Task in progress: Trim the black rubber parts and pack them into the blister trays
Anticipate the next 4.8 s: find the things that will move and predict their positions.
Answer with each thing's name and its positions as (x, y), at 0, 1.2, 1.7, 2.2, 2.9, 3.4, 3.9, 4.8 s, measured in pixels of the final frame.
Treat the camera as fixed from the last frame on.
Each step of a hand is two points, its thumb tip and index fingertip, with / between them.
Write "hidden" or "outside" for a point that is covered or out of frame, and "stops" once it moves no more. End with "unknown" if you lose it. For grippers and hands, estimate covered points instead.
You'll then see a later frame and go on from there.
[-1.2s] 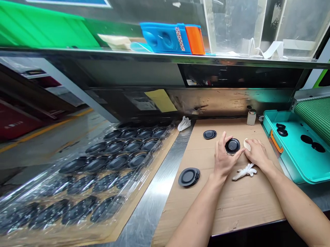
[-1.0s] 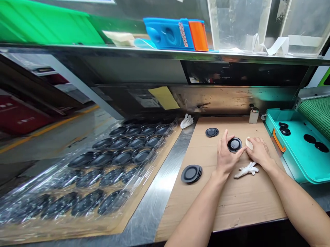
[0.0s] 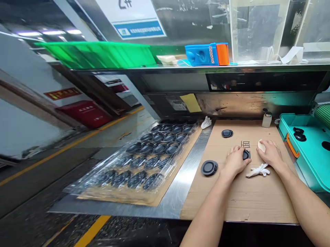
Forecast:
stack of black rubber parts: (209, 167) hidden hidden (249, 230) (250, 234) (244, 237) (246, 238) outside
right hand: (259, 148)/(260, 143) outside outside outside outside outside outside unknown

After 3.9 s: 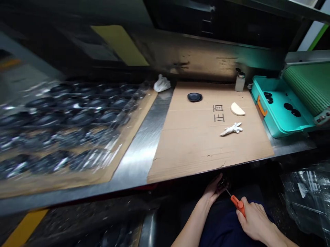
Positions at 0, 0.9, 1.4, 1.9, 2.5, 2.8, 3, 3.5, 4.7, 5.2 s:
stack of black rubber parts: (222, 184) (226, 189) (181, 220) outside outside outside outside outside hidden hidden
orange air blow gun: (238, 204) hidden hidden hidden hidden hidden hidden hidden (299, 160) (299, 160)
left hand: (222, 175)/(221, 176) (228, 181)/(227, 177) (179, 221)/(184, 201) outside outside outside outside outside unknown

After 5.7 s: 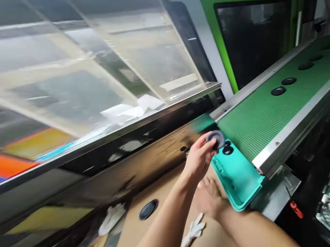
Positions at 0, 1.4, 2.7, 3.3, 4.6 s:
cream half-round sponge: hidden (162, 205) (163, 216) (168, 208) (177, 198)
black round rubber part: (215, 140) (164, 217) (167, 220) (170, 216) (165, 219)
left hand: (218, 138)/(219, 133) (160, 210)/(166, 206) (163, 210)/(168, 207) (165, 209)/(171, 205) (157, 213)/(164, 208)
right hand: (197, 194)/(197, 191) (164, 221)/(166, 210) (166, 214)/(172, 208) (170, 211)/(177, 205) (177, 197)/(183, 190)

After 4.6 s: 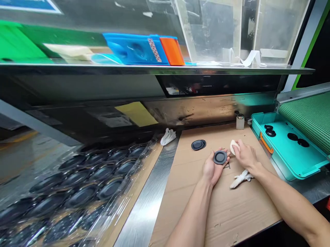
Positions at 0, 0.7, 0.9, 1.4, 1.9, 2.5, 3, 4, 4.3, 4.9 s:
cream half-round sponge: (234, 147) (228, 157) (231, 162) (238, 148) (236, 149) (236, 149) (236, 149) (236, 149) (236, 149) hidden
white cloth-wrapped trimming blade: (241, 178) (241, 178) (241, 178) (241, 178) (234, 182) (230, 155) hidden hidden hidden (239, 152)
black round rubber part: (220, 157) (223, 157) (223, 159) (220, 156) (212, 154) (226, 161) (229, 168) (229, 167) (229, 168) (215, 160)
left hand: (214, 150)/(222, 149) (219, 150)/(225, 150) (219, 151)/(226, 150) (213, 150)/(221, 149) (206, 147)/(214, 146) (220, 149)/(231, 155) (226, 150)/(234, 163) (230, 150)/(235, 167) (230, 150)/(236, 166) (213, 154)/(225, 154)
right hand: (234, 146)/(235, 144) (229, 154)/(227, 153) (227, 159)/(225, 159) (239, 145)/(239, 144) (236, 182)/(238, 181) (228, 155)/(227, 158) (230, 159)/(230, 163) (232, 160)/(233, 164) (231, 160)/(232, 165) (234, 151)/(234, 154)

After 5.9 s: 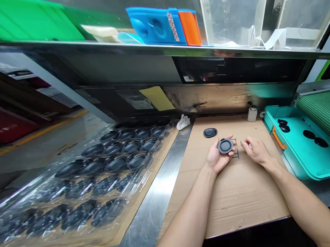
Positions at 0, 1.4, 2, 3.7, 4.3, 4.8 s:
cream half-round sponge: hidden (248, 142) (248, 142) hidden (247, 139) (236, 140)
white cloth-wrapped trimming blade: (246, 144) (246, 162) stops
black round rubber part: (225, 145) (230, 144) (225, 153) hidden hidden hidden
black round rubber part: hidden hidden hidden outside (230, 146) (231, 145)
left hand: (219, 137)/(232, 136) (240, 147)/(222, 130) (225, 144)/(224, 146) outside (228, 138)/(233, 136) (231, 139)/(234, 132)
right hand: (243, 143)/(245, 147) (245, 145)/(247, 140) (246, 144)/(248, 140) unknown

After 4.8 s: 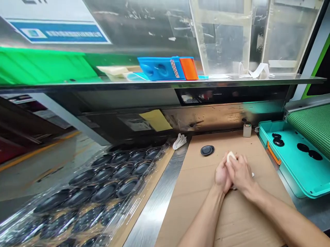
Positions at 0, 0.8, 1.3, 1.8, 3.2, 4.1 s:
cream half-round sponge: (231, 157) (237, 160) (236, 163) (230, 161) hidden (252, 156)
white cloth-wrapped trimming blade: (244, 180) (244, 180) (244, 180) (244, 180) (244, 180) (239, 161)
left hand: (227, 157)/(229, 149) (226, 155)/(232, 150) (228, 155)/(234, 152) (227, 157)/(234, 153) (219, 157)/(227, 152) (221, 156)/(234, 160)
right hand: (230, 161)/(229, 157) (233, 166)/(233, 157) (236, 162)/(233, 161) (231, 161)/(230, 158) (240, 160)/(241, 153) (236, 160)/(234, 162)

